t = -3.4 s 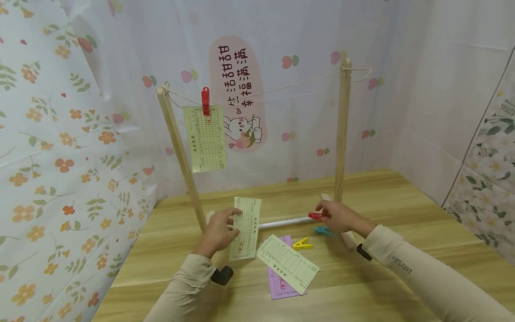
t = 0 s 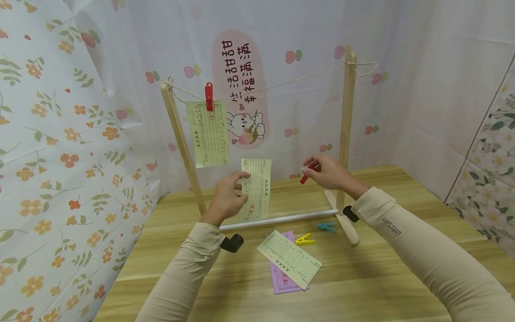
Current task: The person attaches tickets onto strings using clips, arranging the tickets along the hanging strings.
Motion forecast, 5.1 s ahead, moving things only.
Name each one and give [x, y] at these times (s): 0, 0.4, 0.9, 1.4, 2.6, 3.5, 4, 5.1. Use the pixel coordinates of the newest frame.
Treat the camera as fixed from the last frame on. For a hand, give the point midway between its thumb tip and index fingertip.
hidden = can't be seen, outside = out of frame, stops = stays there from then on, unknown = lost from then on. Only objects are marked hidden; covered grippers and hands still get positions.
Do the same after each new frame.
pale yellow ticket: [256, 190] [256, 185] [258, 181] [259, 176] [259, 163] [257, 152] [255, 147] [255, 135]
red clothespin: [306, 175] [305, 172] [303, 169] [299, 163] [291, 147] [285, 141] [283, 134] [271, 110]
left hand: [250, 187] [250, 183] [252, 178] [253, 173] [254, 159] [252, 147] [251, 143] [248, 130]
right hand: [306, 170] [306, 170] [304, 167] [299, 161] [291, 140] [289, 135] [285, 128] [274, 106]

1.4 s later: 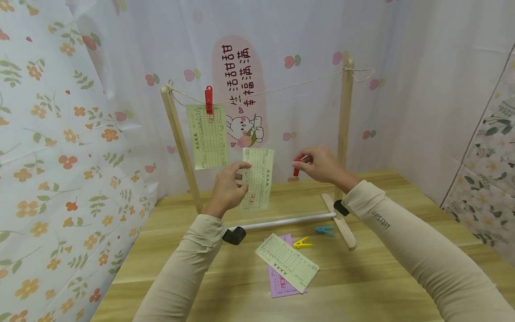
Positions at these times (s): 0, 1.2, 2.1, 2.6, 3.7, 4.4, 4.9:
pale yellow ticket: [257, 179] [258, 166] [256, 155] [254, 150] [254, 138] [252, 135] [250, 136]
red clothespin: [298, 166] [289, 150] [284, 144] [281, 137] [270, 114] [262, 98] [257, 89]
left hand: [251, 176] [253, 162] [251, 150] [249, 146] [247, 133] [245, 131] [242, 131]
right hand: [297, 164] [289, 144] [287, 139] [283, 131] [273, 109] [266, 91] [261, 79]

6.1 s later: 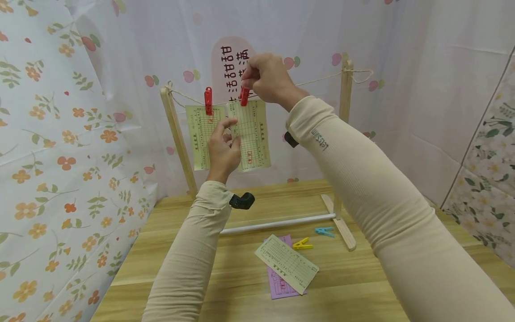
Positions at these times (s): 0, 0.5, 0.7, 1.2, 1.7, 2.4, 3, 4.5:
left hand: [241, 129] [240, 130] [240, 131] [240, 131] [240, 131] [240, 132] [241, 133] [250, 183]
right hand: [247, 83] [247, 87] [248, 89] [247, 92] [245, 95] [250, 87] [270, 95] [307, 165]

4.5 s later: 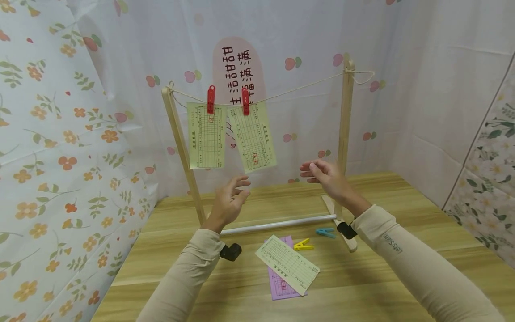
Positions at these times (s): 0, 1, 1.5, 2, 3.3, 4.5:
pale yellow ticket: [287, 265] [289, 265] [289, 265] [290, 265] [284, 266] [277, 269]
purple ticket: [282, 279] [282, 279] [282, 279] [282, 279] [270, 279] [259, 269]
left hand: [251, 184] [271, 241] [273, 252] stops
right hand: [309, 166] [324, 226] [325, 231] [329, 233] stops

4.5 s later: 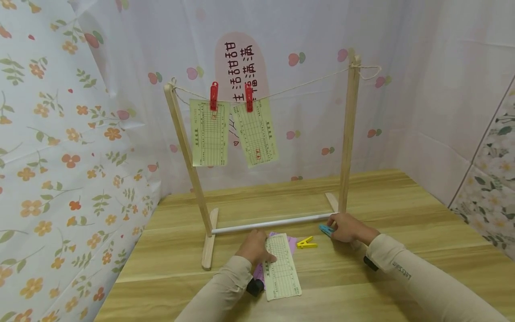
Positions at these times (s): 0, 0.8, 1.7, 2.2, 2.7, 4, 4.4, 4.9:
pale yellow ticket: [281, 267] [279, 262] [282, 250] [282, 245] [281, 236] [281, 220] [282, 215] [285, 209]
blue clothespin: [326, 231] [325, 228] [325, 224] [324, 221] [326, 219] [324, 208] [323, 204] [325, 199]
purple ticket: [262, 267] [260, 269] [268, 258] stops
left hand: [274, 252] [277, 243] [275, 236] [276, 234] [275, 227] [277, 215] [279, 212] [281, 206]
right hand: [334, 232] [333, 230] [332, 221] [330, 218] [328, 214] [328, 204] [327, 198] [327, 192]

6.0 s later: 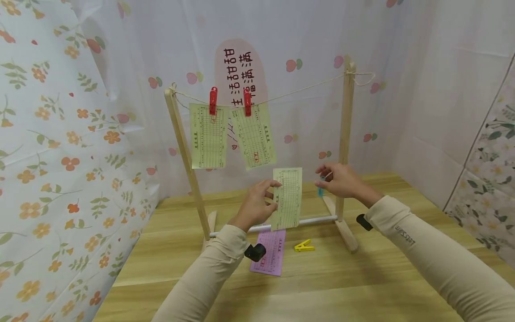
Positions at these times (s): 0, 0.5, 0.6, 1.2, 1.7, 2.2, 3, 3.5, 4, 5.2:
pale yellow ticket: [287, 198] [288, 191] [288, 190] [290, 182] [292, 175] [294, 169] [295, 160] [296, 157] [296, 151] [293, 140]
blue clothespin: [321, 190] [320, 185] [320, 183] [317, 174] [316, 166] [317, 154] [313, 132] [308, 122] [303, 112] [290, 93]
left hand: [282, 196] [281, 190] [282, 188] [284, 179] [286, 173] [287, 166] [286, 155] [287, 150] [286, 145] [284, 135]
right hand: [320, 179] [318, 173] [318, 172] [317, 162] [317, 153] [319, 140] [317, 122] [317, 113] [320, 103] [319, 82]

